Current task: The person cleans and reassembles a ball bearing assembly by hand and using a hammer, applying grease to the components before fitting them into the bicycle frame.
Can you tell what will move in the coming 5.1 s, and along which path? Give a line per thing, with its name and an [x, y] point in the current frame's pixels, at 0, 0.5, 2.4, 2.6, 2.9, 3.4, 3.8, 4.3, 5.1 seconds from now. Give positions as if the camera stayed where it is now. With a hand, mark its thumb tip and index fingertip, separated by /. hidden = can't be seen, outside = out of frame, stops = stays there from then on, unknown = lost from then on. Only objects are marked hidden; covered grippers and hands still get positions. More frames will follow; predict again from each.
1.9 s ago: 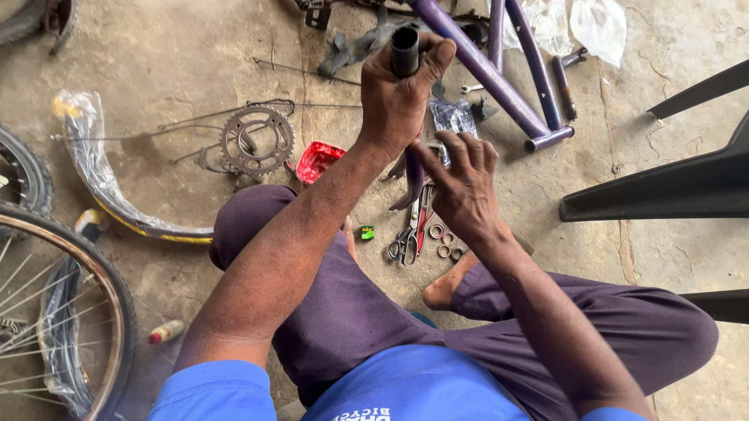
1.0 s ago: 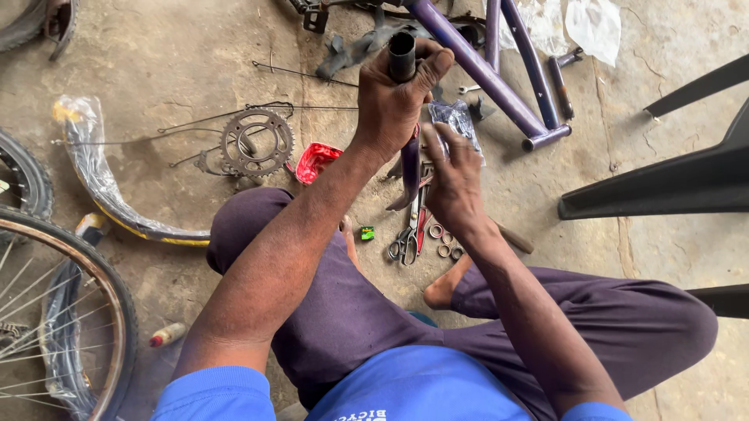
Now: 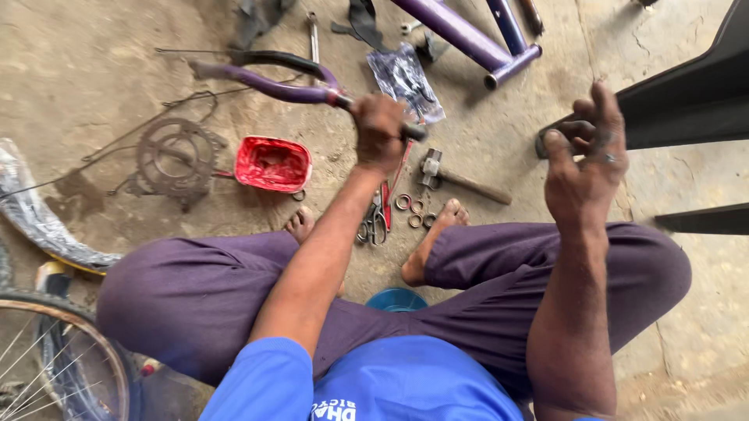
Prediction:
purple bicycle fork: [314, 89] [352, 116] [286, 122] stops
white plastic bag: hidden hidden outside [390, 10] [326, 90] [321, 98] [328, 91] [257, 117] [347, 109]
left hand: [402, 115]/[400, 112] [419, 164]/[422, 163] [340, 115]/[321, 104] [333, 110]/[312, 98] [326, 109]/[343, 108] [328, 103]/[329, 102] [315, 95]/[334, 89] [257, 122]/[243, 109] [322, 123]/[317, 115]
right hand: [555, 139]/[600, 89] [704, 197]/[713, 173] outside [428, 69]/[424, 73] [331, 155]/[327, 148] [341, 169]/[343, 156] [347, 167]/[347, 156] [459, 107]/[393, 86] [371, 194]/[362, 145]

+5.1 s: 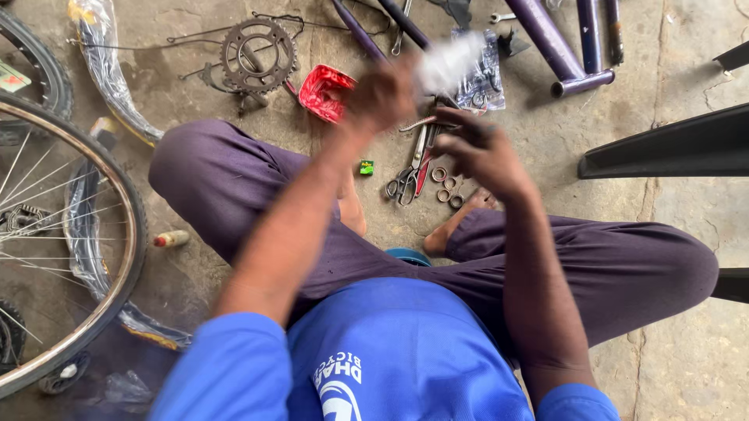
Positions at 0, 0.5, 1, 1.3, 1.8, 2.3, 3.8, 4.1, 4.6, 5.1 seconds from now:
white plastic bag: [448, 63] [354, 52] [225, 37] stops
small green box: [366, 168] [366, 168] [379, 152] [426, 105] [443, 113] [440, 139] [426, 117] [415, 131] [403, 132] [431, 118]
right hand: [439, 150]/[446, 104] [389, 186]/[389, 166] [375, 164]/[380, 135] [429, 105]/[449, 79] [432, 125]/[447, 106] [467, 114]/[455, 132] [429, 133]/[433, 118] [424, 136]/[423, 114] [408, 156]/[409, 118] [427, 136]/[437, 114]

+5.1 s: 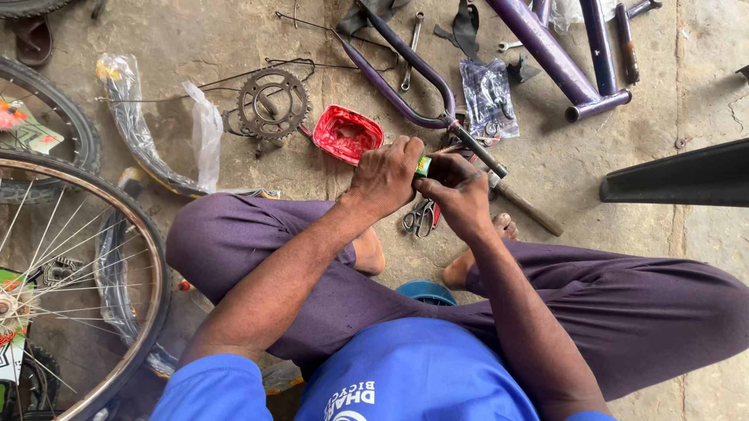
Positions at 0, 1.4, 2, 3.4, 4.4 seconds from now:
small green box: [421, 166] [432, 172] [413, 150] [434, 166] [416, 147]
left hand: [418, 170]/[413, 151] [436, 188]/[436, 169] [428, 167]/[428, 137] [443, 177]/[448, 151] [412, 131]/[414, 127]
right hand: [419, 183]/[428, 160] [448, 149]/[440, 164] [435, 152]/[435, 138] [445, 145]/[412, 144] [425, 159]/[427, 152]

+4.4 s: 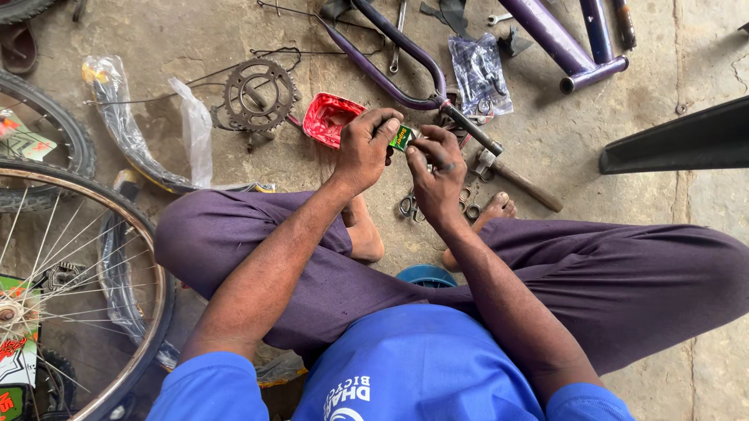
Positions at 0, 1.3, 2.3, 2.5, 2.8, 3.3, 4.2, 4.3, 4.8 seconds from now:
clear packet of ball bearings: hidden hidden hidden hidden [438, 132] [405, 148] [400, 137] [402, 136] [410, 147]
left hand: [395, 122]/[399, 118] [410, 134]/[410, 120] [411, 134]/[411, 122] [412, 128]/[412, 115] [387, 163]/[386, 147] [403, 146]/[405, 144] [391, 122]/[400, 125] [391, 122]/[398, 124] [414, 143]/[411, 138]
right hand: [411, 150]/[412, 143] [422, 140]/[416, 134] [417, 144]/[412, 145] [425, 140]/[423, 141] [447, 138]/[444, 141] [425, 142]/[421, 144] [409, 152]/[417, 136] [410, 150]/[415, 149] [437, 142]/[434, 130]

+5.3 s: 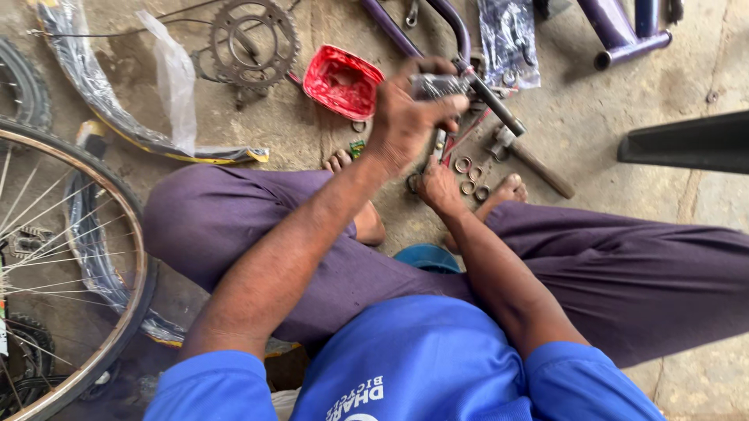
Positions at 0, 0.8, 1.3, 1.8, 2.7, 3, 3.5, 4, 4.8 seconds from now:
clear packet of ball bearings: [437, 87] [432, 65] [494, 132] [493, 147] [448, 98] [444, 97] [453, 108] [454, 118] [461, 125]
large metal scissors: [433, 158] [481, 149] [600, 96] [585, 96] [482, 141] [479, 143] [498, 124] [413, 191] [412, 195]
left hand: [459, 97]/[446, 70] [459, 84]/[458, 55] [492, 151]/[503, 117] [494, 164]/[507, 135] [468, 111]/[466, 97] [461, 111]/[461, 97] [460, 109]/[464, 105] [457, 80]/[471, 94] [463, 99]/[467, 94]
right hand: [421, 174]/[430, 166] [489, 144]/[490, 121] [532, 147]/[561, 106] [527, 150]/[542, 119] [470, 232]/[486, 140] [474, 234]/[483, 143] [449, 181]/[496, 130] [420, 214]/[421, 203] [478, 111]/[466, 116]

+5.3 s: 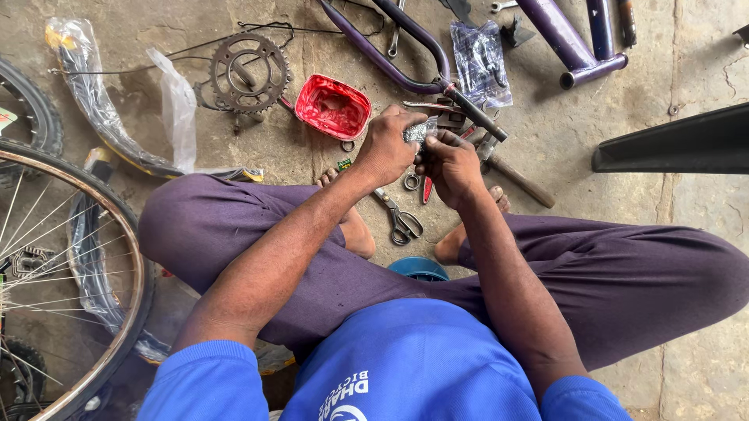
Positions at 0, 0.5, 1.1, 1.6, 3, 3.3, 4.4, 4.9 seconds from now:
clear packet of ball bearings: [420, 133] [424, 136] [425, 139] [467, 120] [490, 120] [491, 120] [431, 161] [456, 170]
left hand: [415, 145]/[423, 117] [412, 145]/[419, 119] [411, 142]/[414, 130] [418, 138]/[414, 133] [445, 221]/[443, 219] [451, 199]/[447, 187] [395, 147]/[387, 154] [382, 138]/[377, 149]
right hand: [432, 136]/[425, 135] [424, 142]/[424, 135] [426, 139]/[428, 138] [464, 125]/[463, 120] [494, 118]/[492, 124] [491, 122]/[491, 126] [431, 165]/[433, 169] [460, 167]/[463, 163]

